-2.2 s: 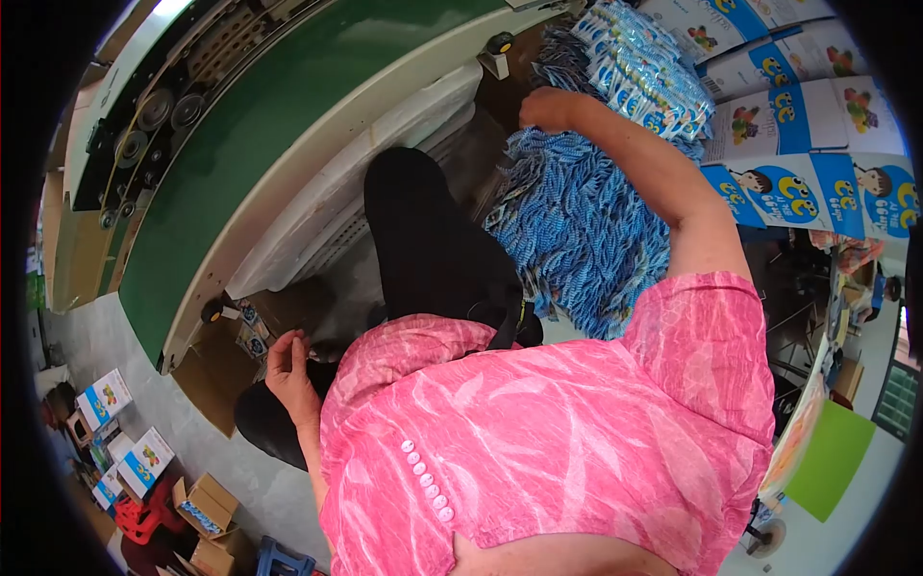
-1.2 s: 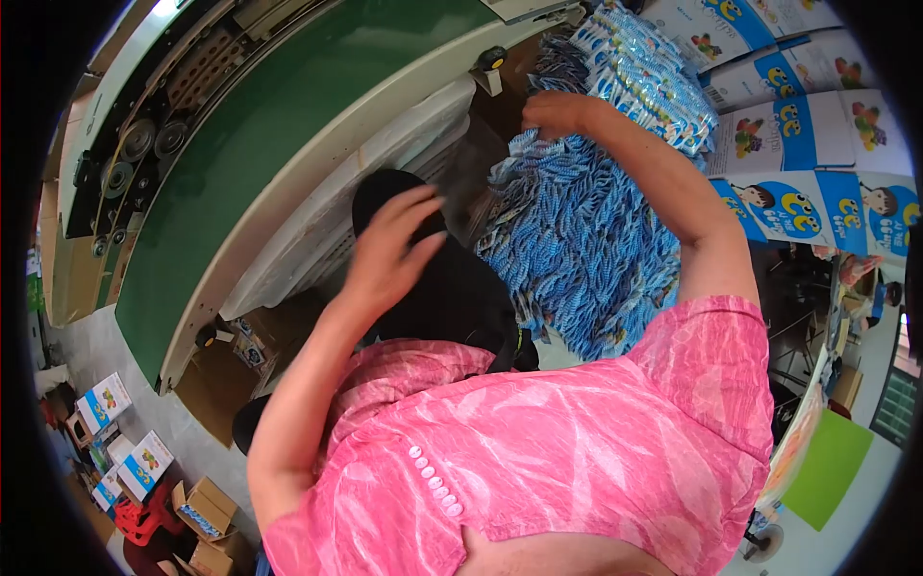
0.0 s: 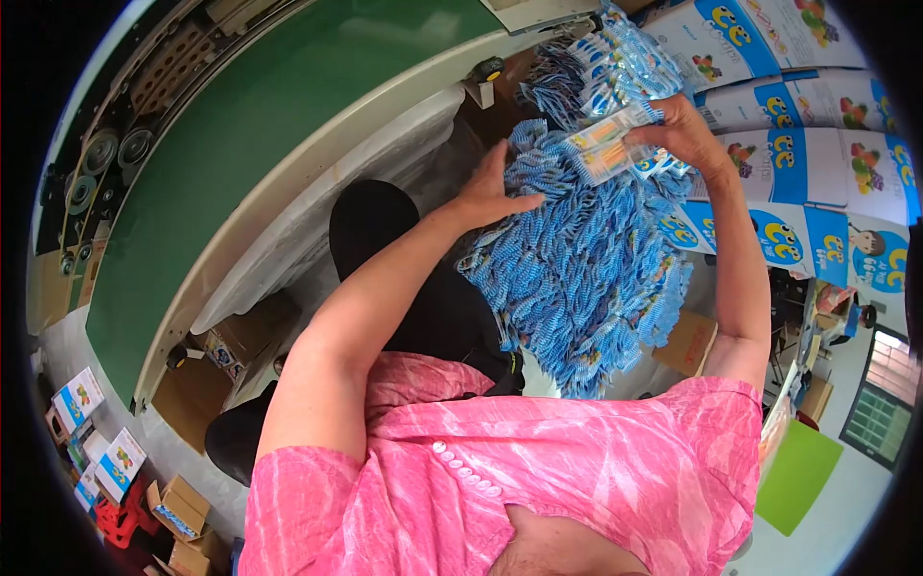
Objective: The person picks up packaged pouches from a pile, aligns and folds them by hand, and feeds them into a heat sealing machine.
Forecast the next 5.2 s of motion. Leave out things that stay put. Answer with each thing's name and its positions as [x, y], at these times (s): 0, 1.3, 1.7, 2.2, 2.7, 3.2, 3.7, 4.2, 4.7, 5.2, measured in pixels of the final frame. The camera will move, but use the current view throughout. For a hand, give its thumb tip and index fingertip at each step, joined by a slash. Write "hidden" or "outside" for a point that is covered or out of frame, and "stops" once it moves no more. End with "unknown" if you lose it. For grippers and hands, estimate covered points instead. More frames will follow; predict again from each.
bunch of blue-striped pouches: [611, 143] [198, 368] [214, 348] [195, 368] [181, 384] [170, 452] [152, 449] [155, 505] [172, 501] [174, 453]
pouch with yellow sticks: hidden [220, 277] outside outside [190, 99] [106, 279] hidden hidden hidden hidden
left hand: [537, 203]/[504, 140] [256, 396]/[202, 352] [277, 397]/[225, 348] unknown
right hand: [628, 135]/[623, 119] [249, 304]/[228, 287] outside outside [186, 95]/[207, 79] [110, 282]/[117, 262] [173, 420]/[157, 405] unknown

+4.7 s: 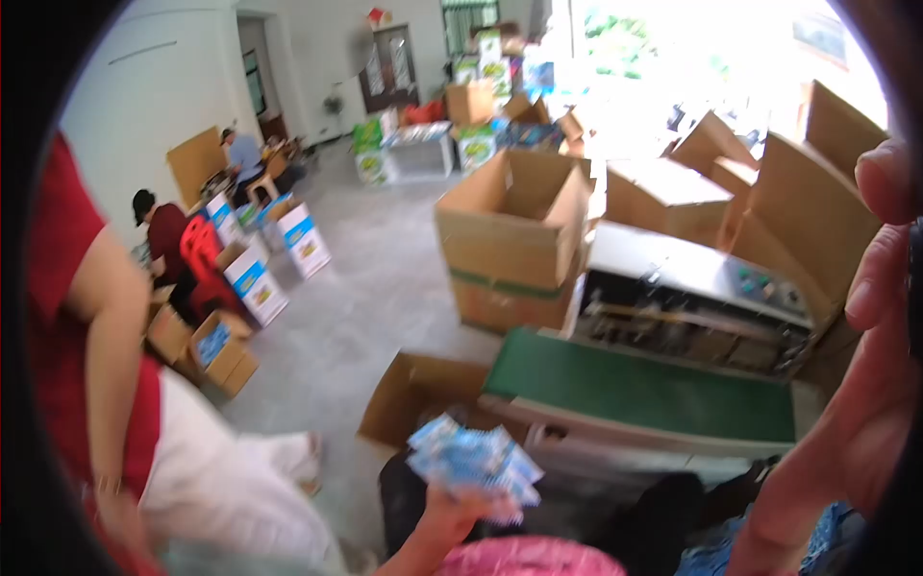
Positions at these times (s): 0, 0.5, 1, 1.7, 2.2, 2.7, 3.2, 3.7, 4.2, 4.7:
bunch of blue-striped pouches: [473, 465] [550, 472] [659, 473] [640, 471] [621, 473] [567, 472] [518, 459] [503, 451] [620, 460] [636, 471]
pouch with yellow sticks: hidden hidden hidden [782, 390] [733, 381] [661, 366] [582, 351] hidden hidden hidden
pouch with yellow sticks: hidden hidden hidden hidden hidden hidden hidden hidden [601, 418] [656, 427]
left hand: [494, 502]/[485, 459] [558, 508]/[559, 465] [657, 517]/[670, 471] [636, 511]/[645, 473] [617, 512]/[627, 469] [568, 514]/[573, 469] [527, 502]/[523, 451] [519, 489]/[507, 440] [613, 493]/[620, 462] [630, 495]/[632, 468]

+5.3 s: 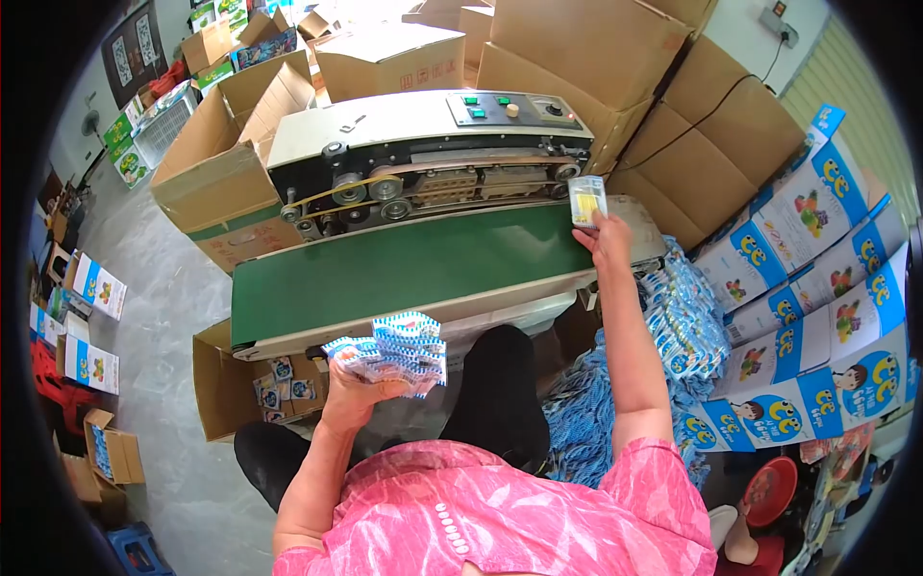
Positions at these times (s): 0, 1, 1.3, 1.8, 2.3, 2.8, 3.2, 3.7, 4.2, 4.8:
bunch of blue-striped pouches: [392, 356] [375, 353] [376, 338] [319, 359] [347, 358] [391, 343] [490, 292] [511, 290] [466, 290] [470, 271]
pouch with yellow sticks: [587, 202] [509, 211] [509, 211] [378, 240] [600, 207] [540, 207] [540, 207] [540, 207] [540, 207] hidden
pouch with green and yellow sticks: hidden hidden hidden hidden hidden hidden hidden [612, 215] [552, 206] [454, 205]
left hand: [405, 388]/[395, 352] [388, 386]/[380, 344] [393, 371]/[380, 331] [334, 389]/[321, 350] [365, 390]/[350, 345] [406, 377]/[395, 332] [501, 329]/[496, 288] [519, 315]/[516, 285] [479, 314]/[476, 284] [483, 298]/[476, 265]
right hand: [596, 210]/[590, 209] [539, 225]/[557, 208] [428, 318]/[418, 314] [376, 238]/[394, 243] [607, 210]/[608, 208] [577, 208]/[588, 201] [526, 302]/[508, 289] [619, 216]/[610, 216] [560, 195]/[560, 195] [551, 248]/[536, 241]

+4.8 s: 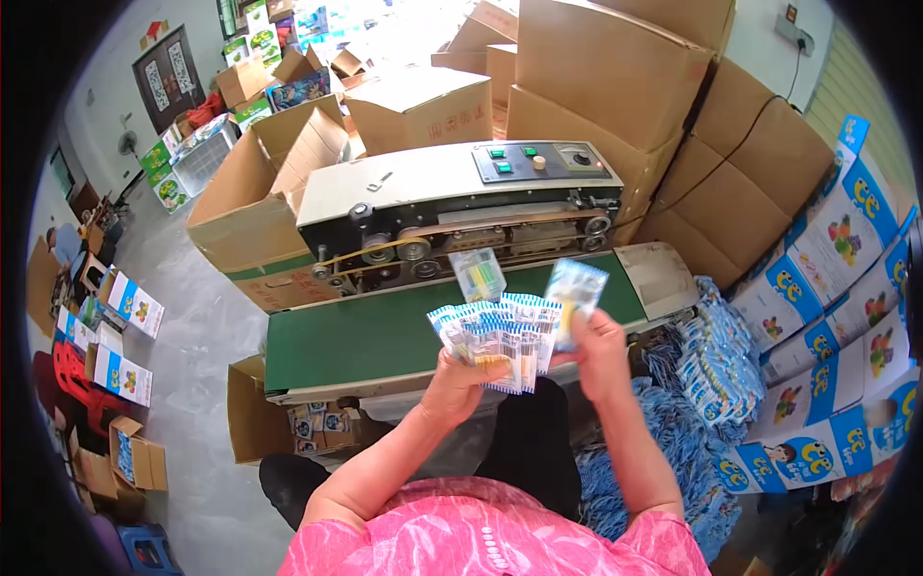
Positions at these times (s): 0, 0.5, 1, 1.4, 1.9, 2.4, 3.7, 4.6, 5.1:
bunch of blue-striped pouches: [493, 340] [486, 352] [485, 339] [484, 348] [483, 341] [485, 342] [478, 345] [459, 331] [452, 346]
pouch with yellow sticks: [573, 301] [603, 251] [527, 270] [527, 270] [527, 270] [527, 270] hidden hidden hidden
pouch with orange and yellow sticks: hidden hidden [534, 324] [625, 254] [560, 266] [560, 266] hidden hidden hidden
pouch with orange sticks: hidden hidden hidden hidden hidden [524, 361] [565, 265] stops
pouch with orange sticks: hidden hidden hidden hidden hidden hidden [522, 350] [615, 285] [588, 259]
left hand: [505, 367]/[499, 333] [497, 378]/[493, 339] [500, 364]/[493, 332] [504, 370]/[496, 338] [501, 363]/[493, 332] [510, 371]/[505, 340] [496, 365]/[489, 336] [477, 351]/[468, 328] [467, 365]/[458, 340]
right hand: [575, 314]/[561, 306] [608, 247]/[605, 252] [542, 348]/[527, 339] [630, 263]/[625, 263] [584, 287]/[579, 279] [541, 356]/[526, 342] [592, 266]/[601, 256] [623, 290]/[613, 289] [592, 254]/[592, 255]

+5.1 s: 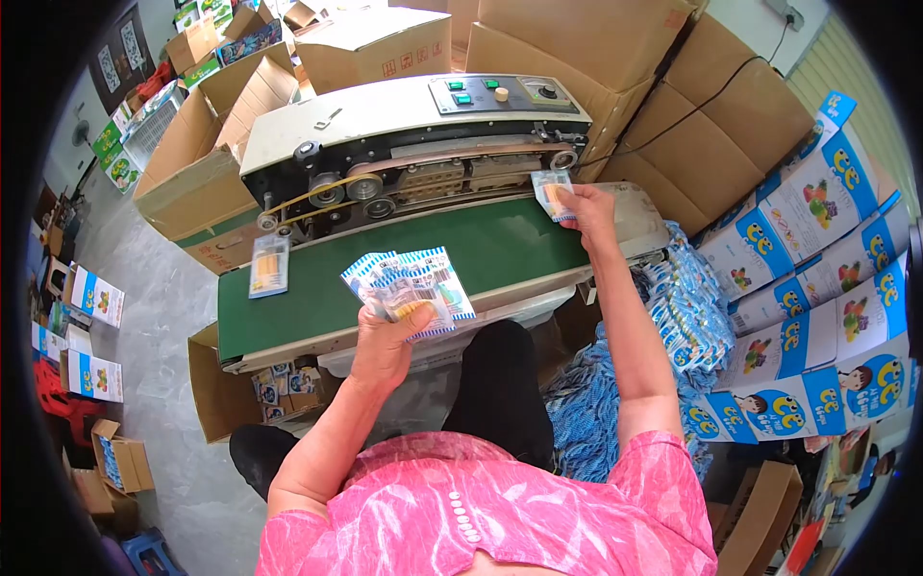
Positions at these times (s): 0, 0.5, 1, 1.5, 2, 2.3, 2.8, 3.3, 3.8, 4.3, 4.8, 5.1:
bunch of blue-striped pouches: [410, 289] [334, 324] [250, 386] [215, 411] [259, 404] [311, 412] [314, 429] [277, 452] [192, 411] [270, 380] [350, 329] [362, 331]
pouch with orange sticks: [554, 194] [458, 210] [356, 231] [270, 270] [268, 361] [314, 377] [323, 394] [266, 426] hidden hidden hidden hidden
cartoon pouch with multicolored sticks: hidden hidden hidden hidden hidden hidden hidden hidden hidden [286, 372] [587, 202] [571, 192]
left hand: [428, 310]/[416, 282] [356, 341]/[342, 313] [267, 397]/[251, 371] [229, 421]/[214, 397] [281, 420]/[263, 392] [332, 426]/[318, 402] [328, 419]/[320, 405] [276, 434]/[275, 417] [201, 408]/[195, 402] [290, 392]/[279, 370] [377, 342]/[366, 324] [387, 343]/[374, 321]
right hand: [559, 190]/[558, 191] [490, 231]/[501, 228] [353, 238]/[386, 239] [269, 271]/[294, 269] [285, 375]/[289, 371] [308, 377]/[308, 364] [320, 400]/[326, 382] [277, 439]/[272, 417] [281, 401]/[269, 377] [317, 373]/[309, 367] [589, 208]/[581, 207] [573, 187]/[570, 194]

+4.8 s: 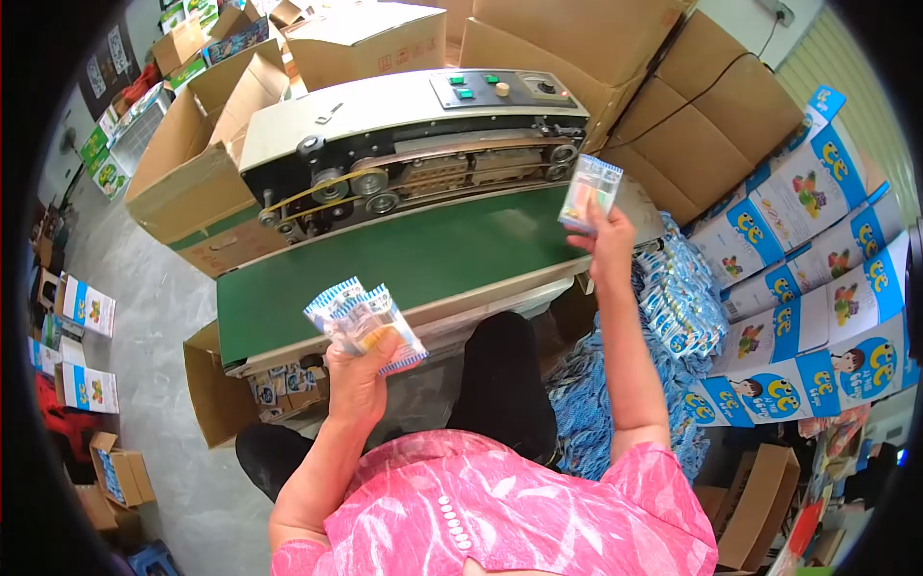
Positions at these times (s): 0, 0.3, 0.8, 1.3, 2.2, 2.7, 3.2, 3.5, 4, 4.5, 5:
bunch of blue-striped pouches: [363, 325] [374, 326] [394, 304] [323, 306] [427, 292] [422, 323] [421, 328] [408, 300] [422, 277] [450, 298] [469, 277]
cartoon pouch with multicolored sticks: [590, 194] [571, 185] [474, 204] [382, 232] [523, 307] [623, 214] [560, 188] [514, 197] stops
pouch with orange and yellow sticks: hidden hidden hidden hidden hidden hidden hidden hidden [555, 223] [568, 186] [483, 206]
left hand: [391, 337]/[380, 319] [400, 338]/[386, 316] [423, 316]/[417, 298] [344, 314]/[340, 301] [450, 308]/[444, 283] [438, 334]/[446, 319] [437, 336]/[443, 321] [429, 317]/[428, 301] [436, 280]/[447, 275] [456, 300]/[464, 292] [476, 293]/[479, 278]
right hand: [591, 200]/[582, 200] [573, 180]/[569, 186] [444, 325]/[445, 310] [399, 229]/[403, 236] [514, 341]/[514, 323] [622, 225]/[614, 228] [564, 187]/[561, 192] [548, 198]/[563, 189] [552, 242]/[547, 235] [578, 187]/[576, 195] [500, 292]/[492, 289]

